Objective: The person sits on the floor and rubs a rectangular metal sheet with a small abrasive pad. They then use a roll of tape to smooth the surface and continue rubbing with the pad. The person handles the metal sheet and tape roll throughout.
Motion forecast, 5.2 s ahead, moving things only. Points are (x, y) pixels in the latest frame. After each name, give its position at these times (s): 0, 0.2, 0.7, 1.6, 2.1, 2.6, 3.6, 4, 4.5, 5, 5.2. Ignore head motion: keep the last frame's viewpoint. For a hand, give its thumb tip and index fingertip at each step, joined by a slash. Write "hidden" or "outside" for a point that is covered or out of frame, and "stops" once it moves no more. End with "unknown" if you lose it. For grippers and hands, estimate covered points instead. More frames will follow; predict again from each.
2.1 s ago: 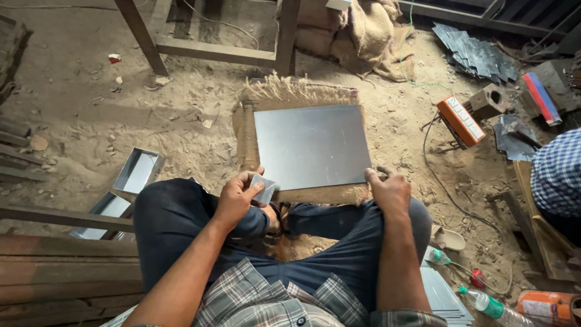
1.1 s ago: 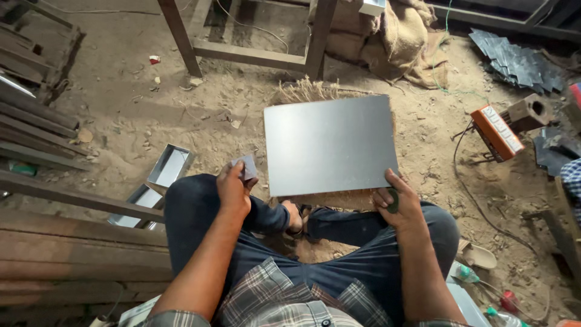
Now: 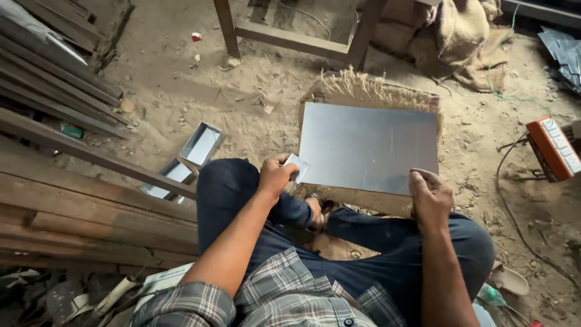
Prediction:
small square silver pad: (297, 167) (299, 168) (306, 167) (309, 166) (309, 167) (311, 165) (310, 166) (310, 167) (309, 165) stops
left hand: (295, 166)/(298, 163) (301, 166)/(296, 162) (310, 166)/(297, 164) (301, 162)/(296, 161) (302, 162)/(297, 163) (303, 160)/(297, 156) (308, 179)/(306, 153) (308, 179)/(305, 153) (306, 179)/(295, 145) (306, 176)/(297, 163) (307, 174)/(298, 163)
right hand: (416, 174)/(415, 171) (414, 172)/(413, 168) (410, 173)/(406, 168) (402, 172)/(398, 169) (400, 173)/(397, 169) (403, 171)/(400, 167) (397, 172)/(394, 167) stops

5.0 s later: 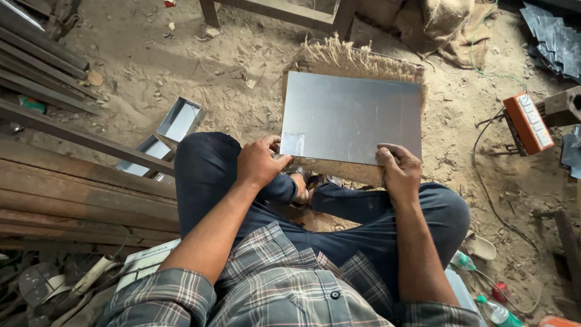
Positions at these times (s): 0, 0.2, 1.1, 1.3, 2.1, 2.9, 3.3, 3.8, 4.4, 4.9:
left hand: (290, 156)/(281, 143) (291, 154)/(282, 144) (290, 152)/(280, 134) (290, 153)/(282, 121) (290, 153)/(290, 128) (292, 156)/(289, 127) (292, 156)/(289, 129) (292, 156)/(290, 129) (291, 154)/(280, 133) (291, 154)/(281, 138)
right hand: (383, 149)/(381, 145) (384, 149)/(381, 144) (384, 147)/(381, 142) (384, 147)/(381, 143) (382, 147)/(380, 143) (391, 146)/(390, 143) stops

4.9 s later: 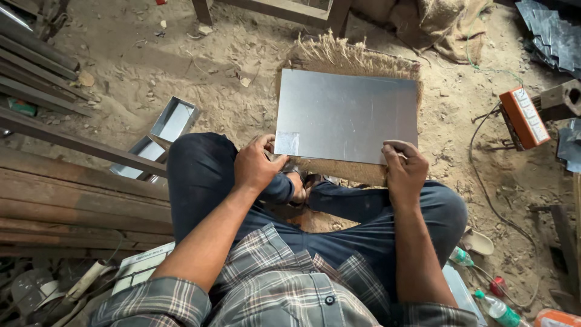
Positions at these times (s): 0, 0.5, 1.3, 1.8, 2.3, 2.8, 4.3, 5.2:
left hand: (286, 156)/(275, 141) (285, 155)/(276, 150) (280, 156)/(274, 152) (283, 157)/(274, 151) (283, 156)/(273, 152) (282, 156)/(269, 125) (282, 156)/(279, 131) (281, 156)/(272, 139)

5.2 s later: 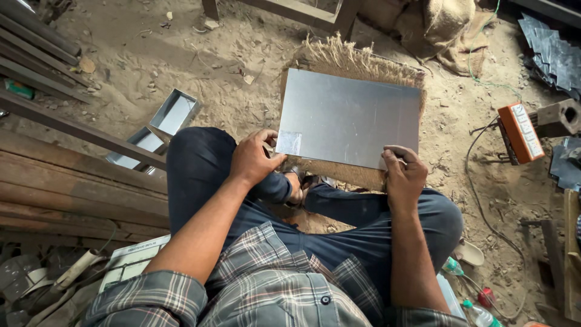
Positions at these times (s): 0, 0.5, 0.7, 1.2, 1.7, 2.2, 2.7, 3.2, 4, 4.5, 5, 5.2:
small round tape roll with yellow face: (396, 161) (396, 160) (397, 160) (397, 161) (379, 159) (361, 158) (322, 147) (305, 127) (299, 149) (300, 151) (302, 156) (304, 133)
left hand: (285, 154)/(276, 137) (285, 153)/(276, 145) (285, 153)/(275, 145) (286, 154)/(275, 144) (291, 141)/(279, 138) (291, 144)/(282, 139) (292, 140)/(288, 134) (290, 139)/(291, 136) (291, 138)/(294, 137) (292, 141)/(294, 139) stops
right hand: (388, 151)/(387, 148) (388, 151)/(387, 147) (388, 151)/(388, 148) (389, 152)/(387, 148) (374, 158)/(380, 142) (360, 152)/(364, 142) (319, 149)/(329, 136) (302, 125)/(307, 113) (300, 151)/(303, 137) (300, 151)/(304, 136) (302, 155)/(306, 142) (304, 132)/(309, 119)

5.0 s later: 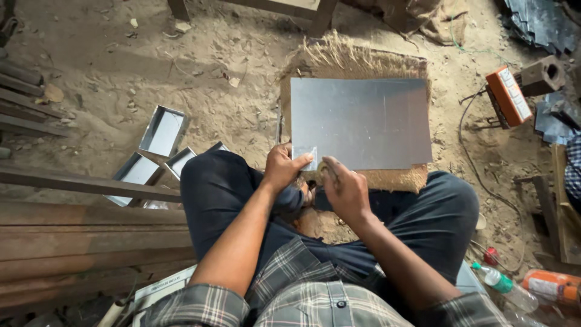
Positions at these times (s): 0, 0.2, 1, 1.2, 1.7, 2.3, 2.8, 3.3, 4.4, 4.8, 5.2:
small round tape roll with yellow face: (324, 170) (322, 146) (327, 171) (322, 147) (332, 171) (321, 147) (323, 144) (336, 167) (324, 150) (308, 138) (298, 141)
right hand: (324, 169)/(325, 154) (324, 146)/(325, 131) (326, 172)/(327, 157) (323, 147)/(324, 131) (328, 171)/(333, 155) (321, 149)/(326, 132) (318, 141)/(319, 131) (329, 171)/(333, 157) (327, 148)/(327, 136) (306, 138)/(305, 135) (297, 140)/(296, 138)

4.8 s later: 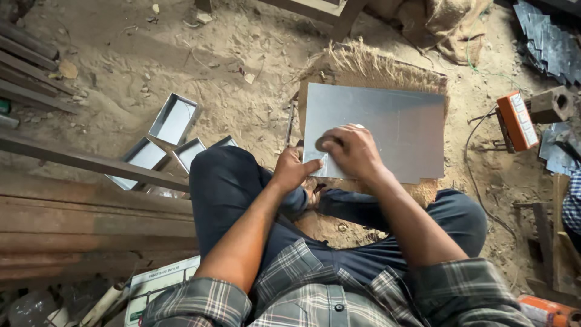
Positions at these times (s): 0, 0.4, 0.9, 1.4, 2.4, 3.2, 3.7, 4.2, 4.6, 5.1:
rectangular metal sheet: (369, 133) (368, 134) (367, 134) (365, 136) (367, 136) (368, 138) (372, 145) (415, 134) (384, 126) (384, 126)
small square silver pad: (315, 163) (314, 164) (313, 166) (312, 168) (314, 168) (314, 165) (315, 170) (291, 147) (275, 144) (318, 151)
small round tape roll with yellow face: (325, 144) (315, 145) (304, 145) (309, 148) (319, 151) (351, 177) (341, 209) (369, 188) (392, 172) (419, 152)
left hand: (319, 163)/(319, 157) (318, 165)/(318, 158) (317, 164)/(318, 157) (316, 165)/(316, 158) (317, 166)/(315, 164) (321, 167)/(319, 161) (322, 164)/(320, 171) (292, 142)/(296, 144) (278, 135)/(282, 139) (323, 147)/(319, 129)
right hand: (324, 143)/(323, 140) (314, 144)/(313, 142) (306, 144)/(306, 144) (307, 147)/(308, 146) (317, 150)/(315, 150) (349, 181)/(348, 177) (338, 204)/(332, 204) (400, 181)/(390, 176) (431, 156)/(429, 168) (402, 163)/(420, 147)

